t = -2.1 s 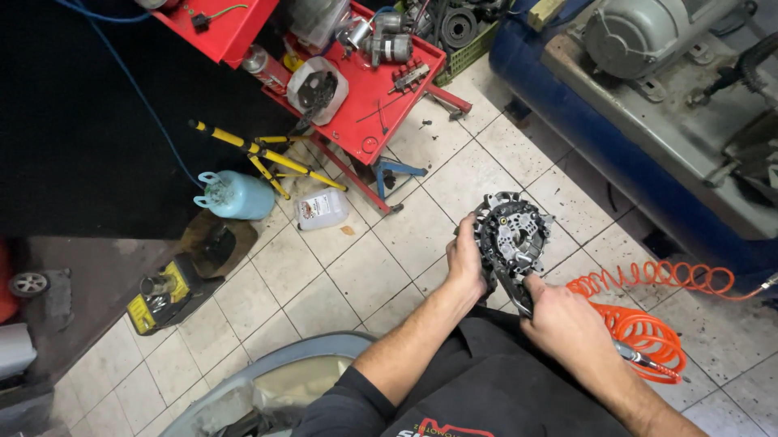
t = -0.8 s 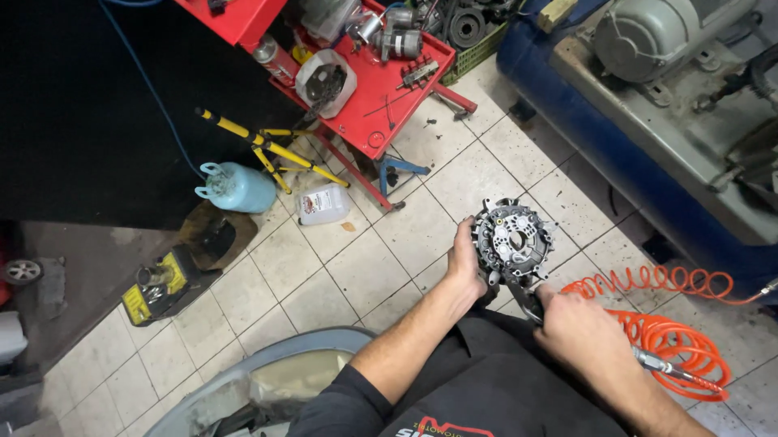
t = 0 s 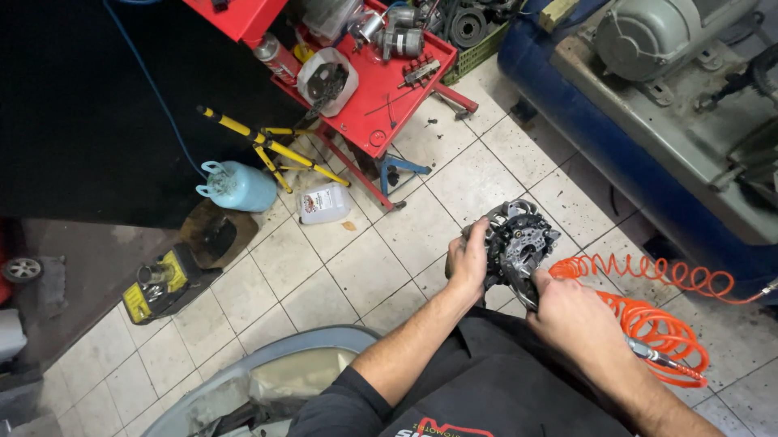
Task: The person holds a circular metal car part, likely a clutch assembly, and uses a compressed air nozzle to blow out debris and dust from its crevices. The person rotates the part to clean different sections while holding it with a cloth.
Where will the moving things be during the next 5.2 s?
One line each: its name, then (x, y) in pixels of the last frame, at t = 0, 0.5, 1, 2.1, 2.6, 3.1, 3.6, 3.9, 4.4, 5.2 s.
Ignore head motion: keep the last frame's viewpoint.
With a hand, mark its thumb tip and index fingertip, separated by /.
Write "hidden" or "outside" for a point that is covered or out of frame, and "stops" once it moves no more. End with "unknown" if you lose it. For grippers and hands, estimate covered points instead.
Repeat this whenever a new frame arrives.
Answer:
round metal alternator housing: (517, 242) (522, 244) (523, 244) (520, 244) (518, 246) (517, 252) (514, 263) (509, 263) (508, 261) (503, 264)
black air blow gun with orange coiled hose: (523, 288) (536, 286) (536, 279) (538, 290) (563, 287) (572, 291) (589, 294) (580, 299) (582, 301) (583, 304)
dirty brown cloth: (453, 259) (472, 234) (477, 231) (446, 241) (448, 240) (448, 243) (459, 234) (470, 291) (469, 291) hidden
left hand: (481, 219)/(496, 228) (488, 223)/(499, 236) (496, 222)/(500, 248) (495, 229)/(491, 255) (492, 228)/(489, 248) (490, 231)/(486, 257) (487, 234)/(486, 253) (480, 227)/(477, 253) (477, 224)/(489, 240) (471, 223)/(490, 240)
right hand: (537, 311)/(544, 291) (542, 305)/(541, 285) (549, 306)/(558, 285) (553, 316)/(556, 296) (577, 314)/(575, 298) (568, 307)/(575, 302) (582, 309)/(588, 306) (581, 317)/(591, 317) (590, 323)/(592, 318) (586, 324)/(592, 321)

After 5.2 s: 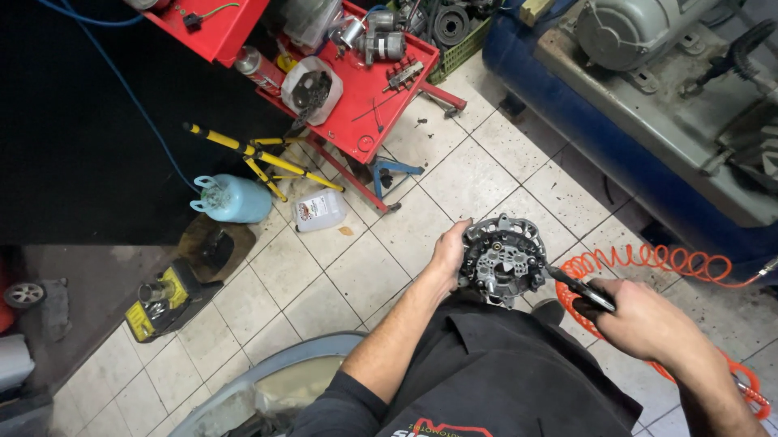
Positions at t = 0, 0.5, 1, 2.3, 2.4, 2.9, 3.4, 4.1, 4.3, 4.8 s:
round metal alternator housing: (502, 257) (502, 261) (502, 262) (501, 254) (502, 254) (506, 248) (512, 241) (502, 231) (501, 230) (508, 233)
black air blow gun with orange coiled hose: (585, 291) (589, 288) (586, 285) (565, 283) (565, 283) (571, 285) (541, 294) (523, 301) (523, 302) (526, 293)
dirty brown cloth: hidden hidden hidden (458, 222) (460, 221) (444, 226) (481, 291) (491, 284) (491, 283) (484, 289)
left hand: (467, 219)/(488, 234) (469, 223)/(491, 236) (470, 223)/(493, 236) (468, 226)/(477, 239) (468, 227)/(477, 240) (474, 234)/(480, 237) (465, 218)/(479, 243) (450, 225)/(484, 222) (448, 222)/(485, 219) (454, 215)/(487, 217)
right hand: (589, 311)/(595, 308) (592, 304)/(596, 298) (591, 304)/(590, 294) (568, 302)/(565, 291) (563, 298)/(567, 288) (578, 309)/(578, 288) (558, 319)/(557, 294) (537, 330)/(549, 306) (538, 330)/(550, 306) (540, 321)/(548, 292)

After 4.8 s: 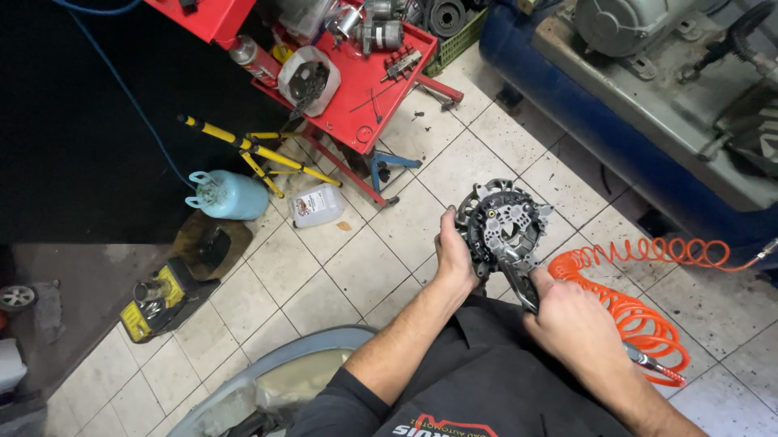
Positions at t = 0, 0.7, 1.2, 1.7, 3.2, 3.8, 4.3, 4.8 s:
round metal alternator housing: (503, 227) (505, 223) (503, 224) (514, 234) (519, 225) (520, 224) (523, 226) (525, 231)
black air blow gun with orange coiled hose: (521, 288) (530, 297) (548, 287) (538, 281) (551, 270) (549, 277) (556, 272) (549, 278)
dirty brown cloth: (479, 284) (481, 281) (475, 278) (476, 283) (447, 246) (447, 249) (445, 233) (444, 231)
left hand: (449, 209)/(482, 211) (457, 205)/(477, 216) (454, 200)/(476, 211) (471, 202)/(488, 224) (475, 202)/(495, 227) (493, 207)/(492, 236) (498, 215)/(495, 240) (497, 216)/(493, 239)
right hand: (536, 316)/(543, 287) (547, 325)/(556, 306) (566, 316)/(568, 296) (558, 309)/(555, 285) (570, 294)/(573, 275) (568, 303)/(572, 284) (572, 297)/(572, 280) (570, 306)/(573, 285)

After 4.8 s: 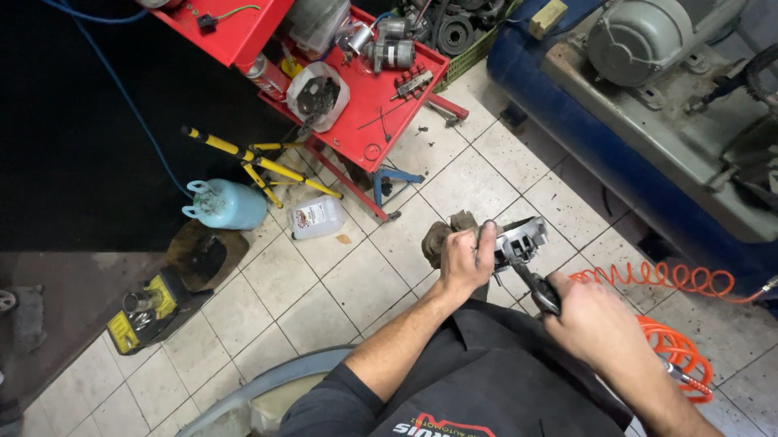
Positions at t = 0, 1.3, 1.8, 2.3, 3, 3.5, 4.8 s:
round metal alternator housing: (518, 242) (506, 262) (501, 259) (498, 245) (500, 232) (486, 239) (497, 245)
black air blow gun with orange coiled hose: (540, 289) (587, 293) (588, 297) (557, 305) (538, 305) (526, 295) (529, 295)
dirty brown cloth: (440, 239) hidden hidden (482, 292) (480, 286) (488, 276) (461, 227)
left hand: (492, 226)/(486, 249) (474, 220)/(488, 241) (463, 221)/(488, 235) (457, 223)/(485, 228) (447, 205)/(491, 214) (456, 218)/(483, 223) (466, 218)/(491, 220)
right hand: (559, 316)/(562, 296) (588, 311)/(592, 298) (585, 313)/(594, 310) (568, 328)/(571, 319) (553, 332)/(556, 313) (540, 320)/(544, 303) (543, 319)/(542, 299)

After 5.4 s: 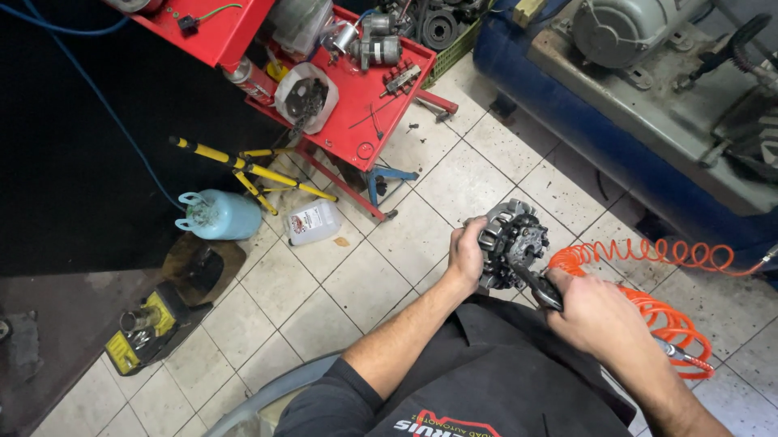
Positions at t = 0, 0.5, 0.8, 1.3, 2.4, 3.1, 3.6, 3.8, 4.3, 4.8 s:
round metal alternator housing: (511, 244) (516, 244) (515, 244) (516, 247) (501, 274) (500, 282) (495, 259) (497, 248) stops
black air blow gun with orange coiled hose: (541, 289) (549, 287) (557, 284) (547, 295) (573, 313) (587, 305) (588, 308) (584, 304) (586, 295) (593, 295)
dirty brown cloth: (468, 225) (475, 227) (461, 237) (476, 227) hidden hidden (452, 282) (459, 282) (460, 280) hidden
left hand: (480, 219)/(497, 229) (495, 224)/(500, 240) (491, 228)/(499, 243) (478, 223)/(495, 234) (482, 218)/(507, 238) (496, 233)/(508, 254) (480, 215)/(494, 233) (476, 206)/(496, 225) (472, 201)/(496, 218) (475, 199)/(500, 219)
right hand: (557, 312)/(559, 293) (567, 313)/(570, 296) (575, 315)/(577, 295) (566, 320)/(568, 302) (578, 330)/(575, 320) (586, 323)/(589, 320) (598, 328)/(590, 316) (601, 326)/(592, 311) (607, 321)/(596, 298) (608, 316)/(597, 299)

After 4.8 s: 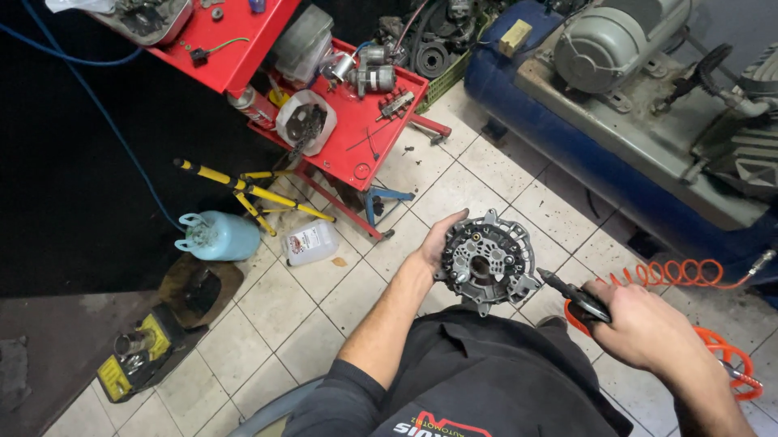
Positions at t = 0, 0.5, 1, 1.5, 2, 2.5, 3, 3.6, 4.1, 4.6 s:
round metal alternator housing: (486, 260) (484, 263) (486, 265) (487, 271) (491, 276) (497, 278) (497, 275) (502, 272) (500, 274) (509, 254)
black air blow gun with orange coiled hose: (581, 301) (580, 305) (575, 308) (576, 306) (574, 302) (570, 298) (567, 294) (565, 294) (567, 295) (555, 293)
left hand: (465, 212)/(490, 230) (464, 211)/(487, 226) (465, 213)/(491, 232) (468, 217)/(491, 235) (478, 221)/(502, 242) (485, 223)/(501, 248) (485, 222)/(508, 243) (486, 220)/(512, 239) (497, 228)/(507, 253) (500, 222)/(501, 255)
right hand: (597, 321)/(586, 305) (591, 325)/(579, 301) (595, 329)/(580, 308) (595, 329)/(582, 308) (597, 323)/(586, 304) (593, 318)/(574, 298) (590, 318)/(577, 297) (592, 314)/(578, 288) (591, 317)/(575, 294) (580, 313)/(571, 291)

